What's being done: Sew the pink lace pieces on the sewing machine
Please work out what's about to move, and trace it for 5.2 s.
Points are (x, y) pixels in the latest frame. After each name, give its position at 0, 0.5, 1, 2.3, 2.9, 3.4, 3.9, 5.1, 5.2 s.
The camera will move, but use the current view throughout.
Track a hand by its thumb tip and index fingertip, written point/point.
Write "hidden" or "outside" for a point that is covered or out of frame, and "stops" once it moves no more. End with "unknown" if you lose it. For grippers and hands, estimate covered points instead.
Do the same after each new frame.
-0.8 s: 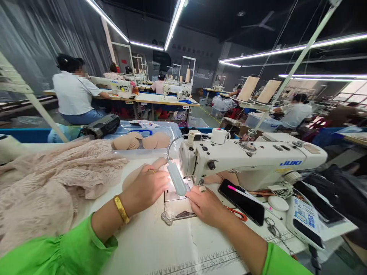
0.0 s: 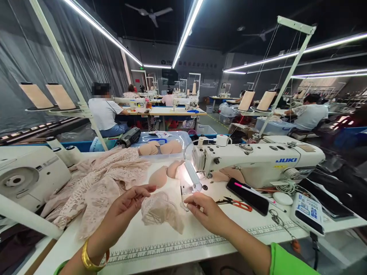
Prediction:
pink lace piece: (162, 212) (167, 236) (169, 247) (172, 216) (174, 215) (170, 228) (174, 182) (174, 180) (174, 179)
beige foam bra pad: (174, 169) (174, 169) (174, 169) (179, 168) (167, 177) (171, 219) hidden hidden hidden
left hand: (146, 194)/(149, 195) (155, 219)/(153, 213) (171, 226)/(172, 205) (168, 175)/(175, 166) (162, 175)/(159, 178) (183, 212)/(184, 199) (181, 202)/(186, 209) (189, 191)/(193, 196) (189, 189)/(195, 193)
right hand: (189, 205)/(184, 206) (174, 218)/(170, 215) (179, 211)/(174, 211) (183, 191)/(187, 197) (188, 186)/(188, 195) (185, 207)/(184, 208) (194, 196)/(194, 202) (204, 195)/(198, 199) (204, 194)/(197, 197)

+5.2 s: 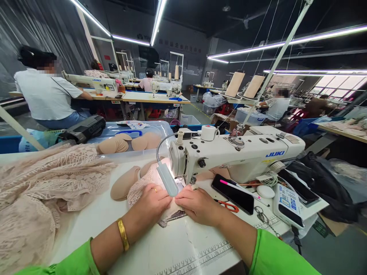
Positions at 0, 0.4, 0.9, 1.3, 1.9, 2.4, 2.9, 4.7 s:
pink lace piece: (146, 188) (146, 183) (147, 180) (147, 178) (135, 233) (161, 241) (148, 268) (180, 240)
beige foam bra pad: hidden hidden hidden hidden (141, 253) (157, 255) (154, 272) hidden
left hand: (166, 200)/(174, 202) (168, 195)/(170, 202) (166, 192)/(167, 201) (159, 188)/(163, 196) (141, 233)/(136, 224) (135, 250)/(177, 252) (151, 267)/(160, 233) (161, 231)/(164, 241)
right hand: (186, 203)/(177, 208) (189, 201)/(178, 204) (188, 201)/(177, 202) (183, 201)/(177, 204) (158, 266)/(151, 256) (177, 264)/(154, 271) (170, 261)/(162, 227) unknown

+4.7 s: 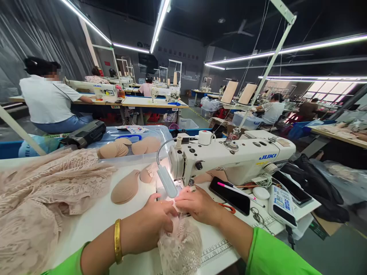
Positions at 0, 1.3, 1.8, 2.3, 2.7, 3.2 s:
pink lace piece: (179, 241) (187, 236) (177, 227) (176, 223) (175, 212) (170, 204)

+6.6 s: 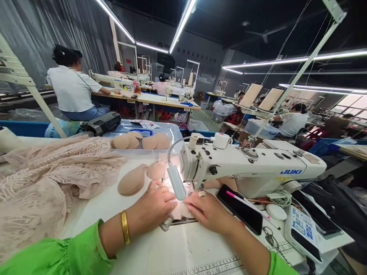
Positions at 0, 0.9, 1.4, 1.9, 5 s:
pink lace piece: (175, 205) (173, 199) (166, 174) (148, 178) hidden
left hand: (168, 206)/(172, 210) (172, 197)/(172, 205) (166, 163)/(167, 164) (158, 195)/(159, 203) unknown
right hand: (190, 205)/(184, 206) (189, 201)/(186, 206) (190, 200)/(188, 206) (190, 200)/(186, 202) (203, 262)/(192, 252)

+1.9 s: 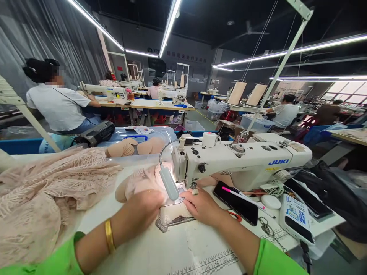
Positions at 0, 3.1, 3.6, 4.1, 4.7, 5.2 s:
pink lace piece: hidden hidden hidden hidden (138, 258) (140, 228)
orange-handled scissors: (235, 216) (235, 216) (220, 221) (206, 225) (164, 241) (189, 220)
right hand: (187, 200)/(183, 203) (201, 258)/(190, 250) (219, 216)/(214, 216) (207, 227)/(203, 224) (166, 236)/(167, 245) (197, 217)/(192, 210)

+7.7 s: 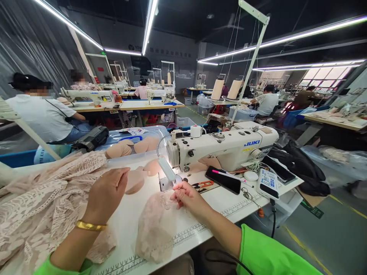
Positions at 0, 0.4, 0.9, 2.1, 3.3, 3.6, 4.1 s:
pink lace piece: (156, 226) (155, 237) (171, 242) (152, 202) (153, 201) (155, 199) (158, 194)
beige foam bra pad: (132, 180) (161, 208) (156, 236) hidden hidden hidden hidden
left hand: (128, 176)/(131, 173) (158, 198)/(162, 194) (159, 210)/(164, 207) (161, 197)/(164, 204) (168, 194)/(173, 198) (169, 191)/(175, 192) (170, 185)/(173, 191)
right hand: (174, 189)/(174, 190) (170, 207)/(173, 191) (169, 207)/(151, 203) (181, 193)/(178, 197) (181, 194)/(178, 198) (182, 192)/(180, 195) (183, 188)/(180, 189)

